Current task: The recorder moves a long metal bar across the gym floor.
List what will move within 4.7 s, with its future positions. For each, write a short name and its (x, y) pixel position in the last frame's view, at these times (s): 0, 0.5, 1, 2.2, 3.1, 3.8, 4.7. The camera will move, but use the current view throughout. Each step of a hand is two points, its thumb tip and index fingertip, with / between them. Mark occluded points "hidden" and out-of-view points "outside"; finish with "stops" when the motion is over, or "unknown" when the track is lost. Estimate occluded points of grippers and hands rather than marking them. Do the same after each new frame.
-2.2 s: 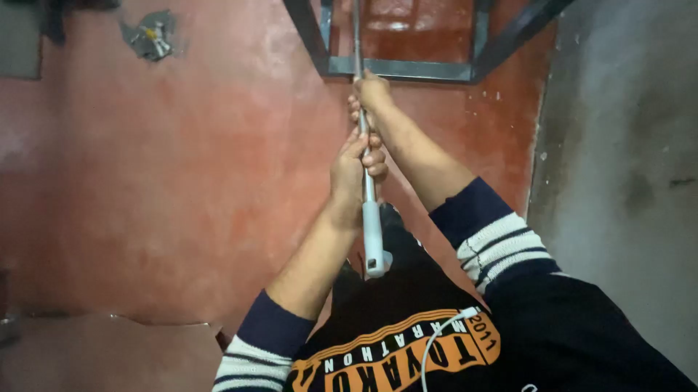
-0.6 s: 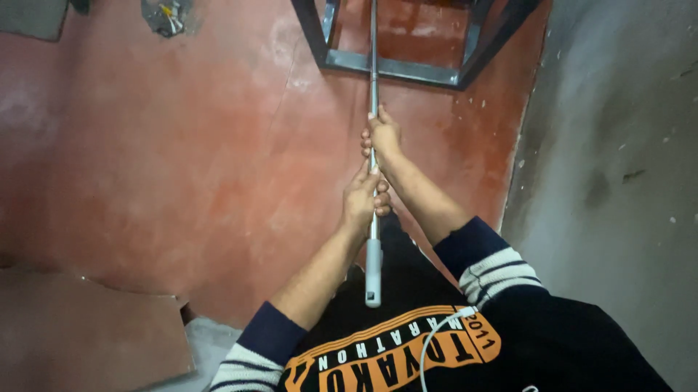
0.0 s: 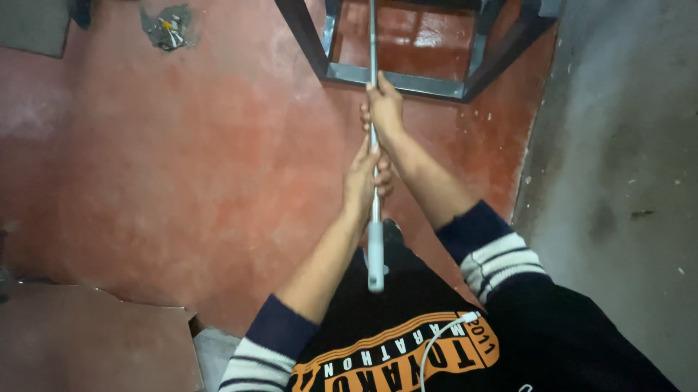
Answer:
long metal mop pole with grey grip: (374, 135) (362, 101) (364, 99) (365, 97) (377, 112) (387, 162) (402, 242)
left hand: (374, 148)/(373, 129) (355, 103)/(360, 99) (357, 100)/(359, 98) (359, 105)/(365, 105) (373, 124)/(380, 116) (388, 189)/(394, 179) (404, 269)/(408, 264)
right hand: (369, 85)/(376, 68) (361, 65)/(372, 52) (370, 59)/(373, 55) (365, 65)/(373, 51) (379, 79)/(386, 69) (382, 128)/(383, 131) (397, 189)/(400, 190)

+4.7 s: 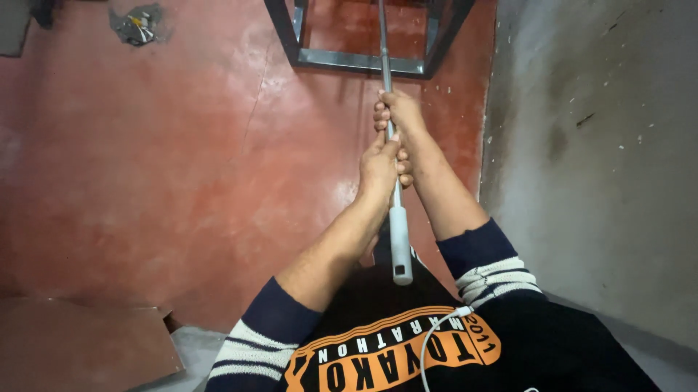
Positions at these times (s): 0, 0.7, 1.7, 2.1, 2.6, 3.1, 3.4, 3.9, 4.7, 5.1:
long metal mop pole with grey grip: (390, 131) (400, 105) (376, 167) (392, 108) (417, 121) (430, 105) (449, 66) (446, 23) (429, 11) (413, 15)
left hand: (396, 138)/(400, 135) (405, 98)/(410, 101) (375, 178)/(380, 179) (396, 115)/(399, 116) (428, 127)/(428, 111) (439, 101)/(442, 95) (463, 53)/(466, 45) outside outside (418, 2)/(422, 1)
right hand: (380, 92)/(383, 93) (386, 69)/(389, 81) (373, 130)/(370, 142) (386, 83)/(386, 89) (407, 82)/(406, 83) (423, 56)/(424, 59) (440, 18)/(439, 19) outside outside outside

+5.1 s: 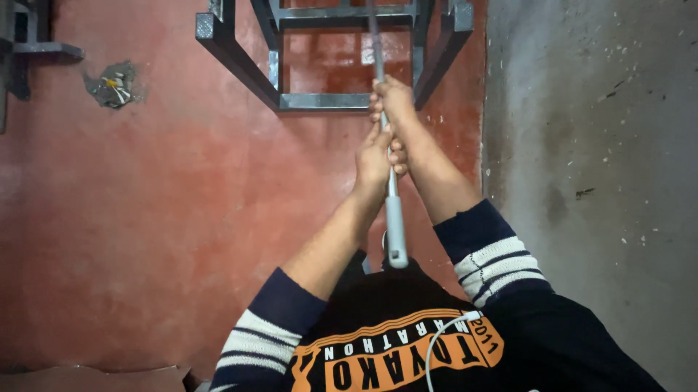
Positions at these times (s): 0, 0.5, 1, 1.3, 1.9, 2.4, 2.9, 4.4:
long metal mop pole with grey grip: (385, 124) (401, 125) (391, 134) (415, 138) (397, 150) (416, 187) (397, 259) (367, 281)
left hand: (388, 126)/(391, 125) (403, 130)/(406, 129) (397, 145)/(405, 144) (421, 149)/(428, 150) (401, 165)/(406, 168) (422, 202)/(428, 209) (400, 283)/(404, 287) (369, 307)/(375, 299)
right hand: (375, 82)/(376, 83) (400, 84)/(400, 84) (377, 102)/(378, 100) (406, 103)/(407, 102) (385, 119)/(387, 119) (401, 150)/(404, 149) (387, 215)/(387, 212) (358, 224)/(362, 226)

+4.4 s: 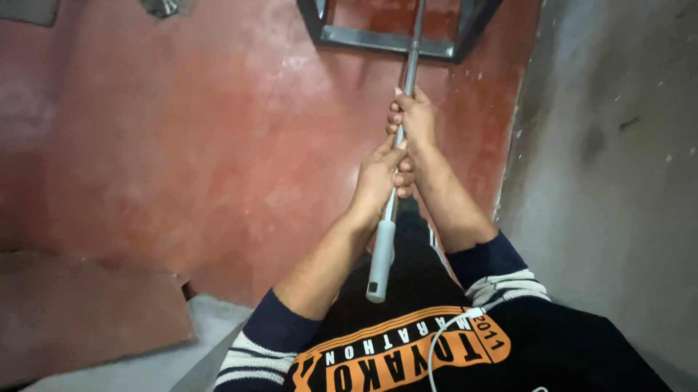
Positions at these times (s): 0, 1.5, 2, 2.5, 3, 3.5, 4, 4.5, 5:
long metal mop pole with grey grip: (399, 139) (367, 135) (347, 125) (383, 200) (430, 229) (451, 235) (399, 225) (447, 249) (450, 170)
left hand: (403, 144)/(409, 141) (365, 140)/(371, 142) (340, 124)/(346, 127) (380, 212)/(386, 214) (437, 250)/(443, 253) (459, 252)/(462, 252) (398, 239)/(403, 238) (455, 266)/(465, 260) (456, 169)/(461, 170)
right hand: (398, 90)/(401, 93) (356, 102)/(358, 106) (335, 87)/(336, 82) (369, 158)/(372, 155) (421, 184)/(421, 175) (454, 186)/(456, 185) (394, 174)/(398, 173) (449, 192)/(450, 191) (455, 121)/(456, 123)

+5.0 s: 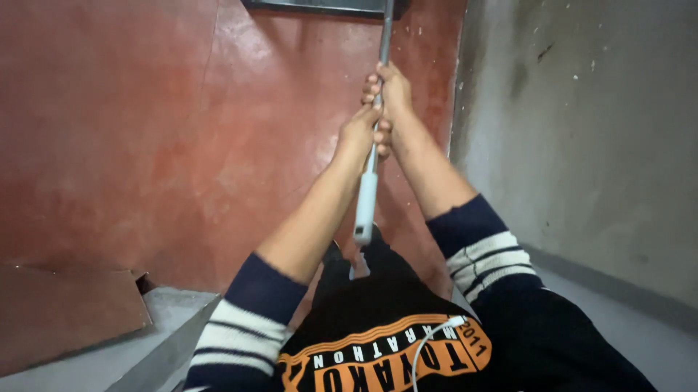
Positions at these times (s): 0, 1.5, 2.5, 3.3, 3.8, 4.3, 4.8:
long metal mop pole with grey grip: (377, 113) (312, 289) (308, 254) (196, 269) (25, 217) outside outside
left hand: (377, 107)/(383, 108) (314, 314)/(317, 298) (303, 262)/(307, 257) (171, 303)/(193, 265) outside outside outside
right hand: (379, 64)/(380, 65) (294, 234)/(296, 224) (279, 182)/(287, 183) (189, 194)/(201, 183) (91, 153)/(93, 102) (29, 71)/(9, 30) outside

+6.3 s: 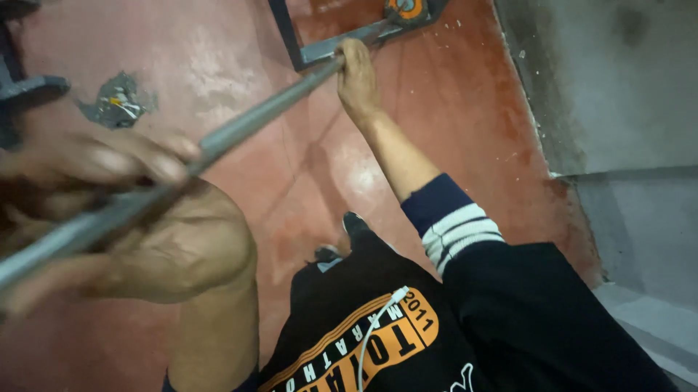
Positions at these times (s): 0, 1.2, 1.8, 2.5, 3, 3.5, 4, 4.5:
long metal mop pole with grey grip: (256, 118) (91, 291) (112, 331) (132, 389) outside outside (145, 322) (388, 335)
left hand: (65, 329)/(122, 180) outside outside outside outside outside outside outside
right hand: (343, 66)/(340, 49) (201, 164)/(213, 154) (200, 209)/(204, 209) (205, 225)/(213, 228) (158, 253)/(164, 255) (146, 244)/(152, 244) (208, 198)/(218, 176) (377, 257)/(399, 225)

